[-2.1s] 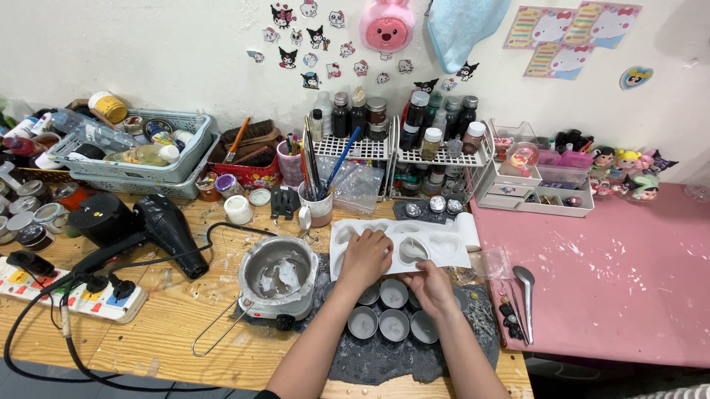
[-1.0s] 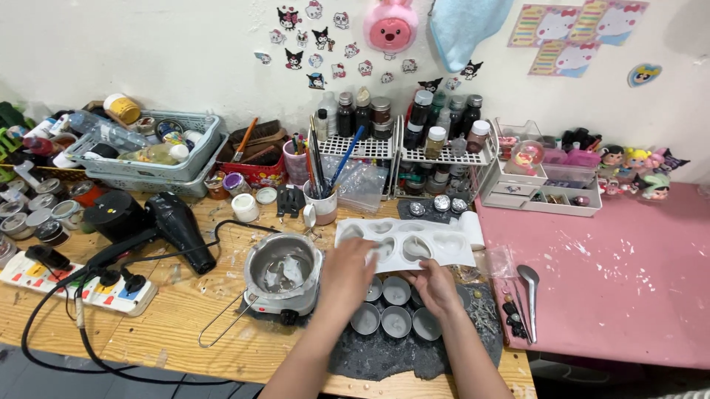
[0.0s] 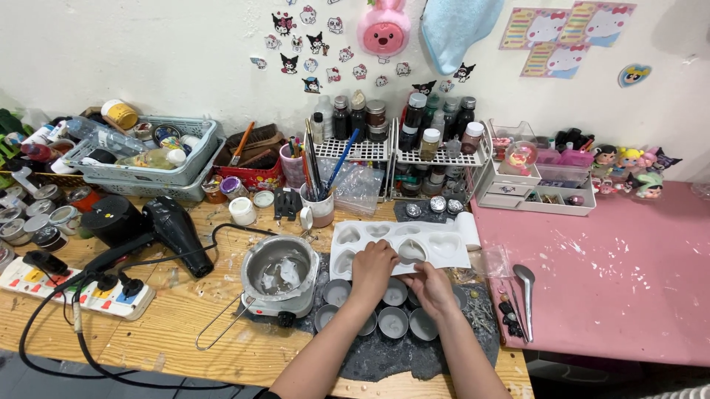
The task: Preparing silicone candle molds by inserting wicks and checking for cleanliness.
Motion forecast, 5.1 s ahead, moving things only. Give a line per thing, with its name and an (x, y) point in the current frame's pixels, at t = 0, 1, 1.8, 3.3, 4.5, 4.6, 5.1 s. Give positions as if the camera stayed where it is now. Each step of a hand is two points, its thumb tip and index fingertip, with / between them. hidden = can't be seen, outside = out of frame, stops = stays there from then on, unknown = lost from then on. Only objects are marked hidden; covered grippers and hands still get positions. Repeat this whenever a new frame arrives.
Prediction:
heart-shaped white wax piece: (412, 252) (412, 251) (407, 245) (396, 274) stops
left hand: (398, 261)/(393, 260) (363, 266)/(362, 251) (402, 251)/(399, 245) (390, 267)/(397, 274) (399, 274)/(405, 264) (400, 274)/(404, 266) (392, 265)/(400, 268)
right hand: (420, 263)/(409, 261) (419, 263)/(411, 259) (427, 257)/(421, 253) (412, 268)/(404, 268) (398, 288)/(397, 282) stops

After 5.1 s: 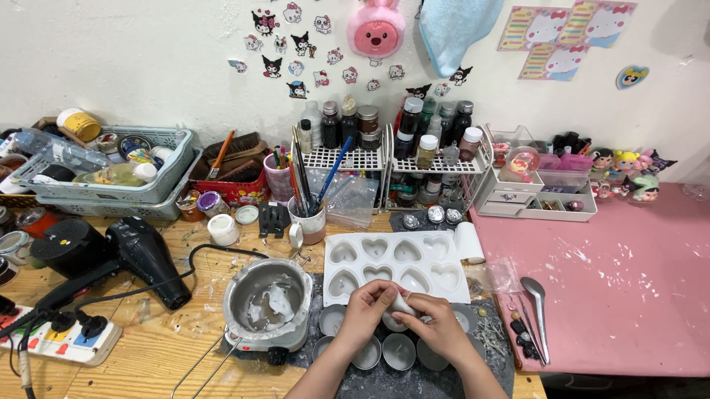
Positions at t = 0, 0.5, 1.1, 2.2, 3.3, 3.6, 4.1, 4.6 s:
heart-shaped white wax piece: (401, 304) (402, 298) (402, 299) (402, 299) (403, 291) (409, 296) (415, 301) (408, 306)
left hand: (393, 290)/(402, 292) (400, 302)/(399, 289) (393, 291)/(392, 280) (404, 302)/(399, 296) (388, 284)/(391, 282) (399, 298)/(402, 286) (385, 282)/(393, 284) (401, 300)/(398, 284)
right hand: (398, 316)/(400, 306) (408, 306)/(400, 303) (413, 296)/(404, 294) (410, 307)/(406, 297) (422, 293)/(419, 283) (429, 287)/(423, 282) (435, 283)/(429, 278) (423, 288)/(419, 281)

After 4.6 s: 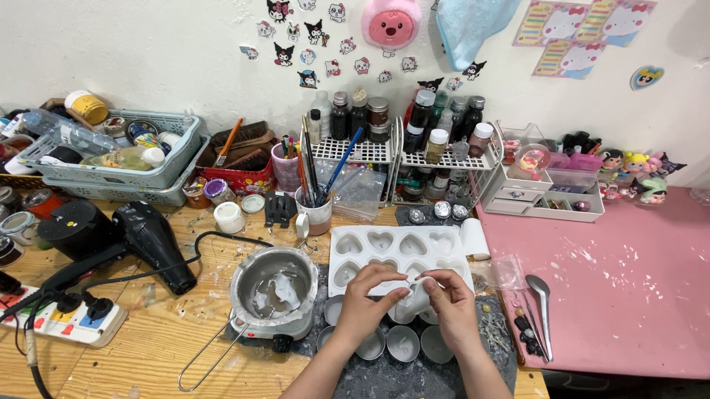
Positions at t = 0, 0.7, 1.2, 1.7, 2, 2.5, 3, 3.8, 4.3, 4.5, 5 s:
heart-shaped white wax piece: (414, 300) (421, 311) (426, 312) (426, 312) (414, 303) (404, 311) (420, 308) (406, 275) (264, 294) (271, 294) (271, 294)
small candle wick: hidden hidden hidden hidden hidden (405, 290) (410, 293) hidden hidden hidden (420, 300)
left hand: (408, 293)/(405, 278) (408, 295)/(410, 293) (410, 300)/(409, 290) (408, 305)/(417, 294) (404, 296)/(403, 284) (403, 296)/(399, 282) (408, 300)/(404, 284) (403, 288)/(404, 280) (404, 300)/(407, 289) (403, 295)/(405, 285) (414, 301)/(417, 293)
right hand: (429, 283)/(425, 276) (425, 284)/(418, 280) (425, 284)/(418, 285) (422, 284)/(414, 286) (422, 287)/(405, 282) (427, 290)/(414, 290) (439, 284)/(429, 286) (417, 284)/(414, 273) (278, 305)/(272, 295) (292, 314)/(286, 296) (425, 311)/(425, 299)

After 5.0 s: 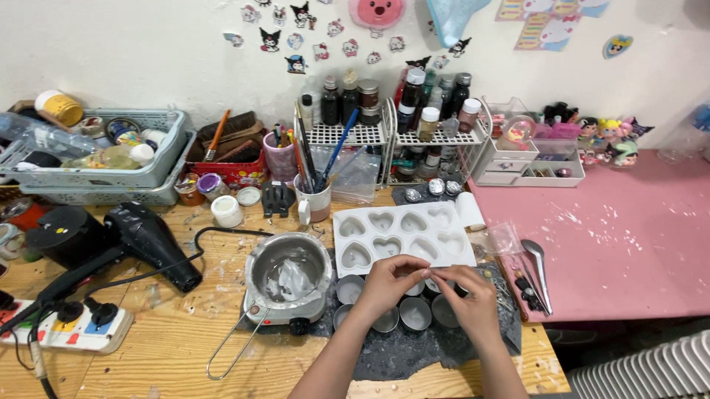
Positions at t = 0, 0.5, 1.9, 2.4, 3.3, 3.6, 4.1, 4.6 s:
left hand: (425, 273)/(427, 266) (435, 286)/(435, 274) (270, 341)/(256, 342) (333, 339)/(313, 318) (398, 274)/(399, 258) stops
right hand: (436, 281)/(436, 270) (502, 288)/(504, 283) (520, 295)/(511, 291) (519, 296)/(514, 291) (407, 260)/(414, 261) (413, 254)/(414, 256) (412, 258)/(417, 257) (415, 245)/(416, 245)

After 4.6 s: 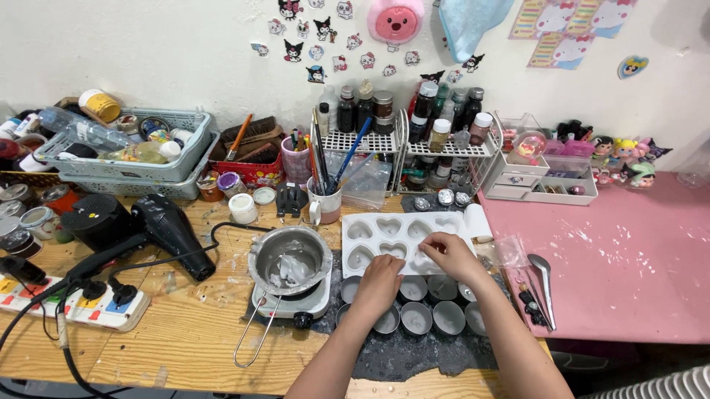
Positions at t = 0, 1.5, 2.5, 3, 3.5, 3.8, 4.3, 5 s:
left hand: (402, 279)/(403, 264) (418, 283)/(413, 264) (423, 261)/(403, 225) (427, 242)/(414, 209) (425, 240)/(415, 210) (425, 238)/(416, 210) (426, 241)/(420, 210) (428, 237)/(423, 212)
right hand: (420, 249)/(422, 249) (419, 221)/(424, 214) (425, 214)/(435, 207) (427, 207)/(436, 202) (428, 214)/(431, 204) (425, 208)/(431, 204) (426, 206)/(431, 199) (427, 201)/(428, 195)

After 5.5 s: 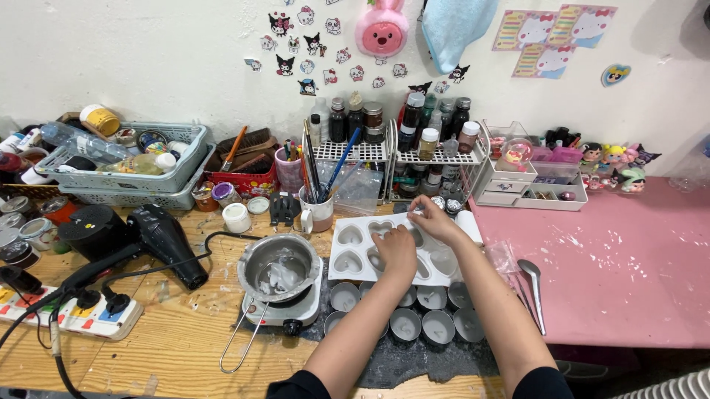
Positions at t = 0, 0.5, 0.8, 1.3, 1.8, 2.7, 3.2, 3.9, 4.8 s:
heart-shaped white wax piece: (415, 237) (413, 234) (412, 234) (410, 231) (407, 231) (388, 222) (377, 238) (385, 246) (385, 250)
left hand: (402, 240)/(400, 235) (410, 243)/(401, 234) (408, 241)/(402, 237) (408, 239)/(403, 236) (407, 237)/(404, 232) (382, 224)/(377, 223) (369, 240)/(365, 238) (373, 247)/(368, 241) (372, 252)/(369, 246)
right hand: (407, 215)/(412, 210) (408, 213)/(412, 210) (407, 213)/(412, 210) (411, 216)/(415, 209) (411, 218)/(414, 211) (406, 224)/(412, 218) (404, 237)/(406, 226) (404, 235)/(405, 229) (412, 223)/(411, 219)

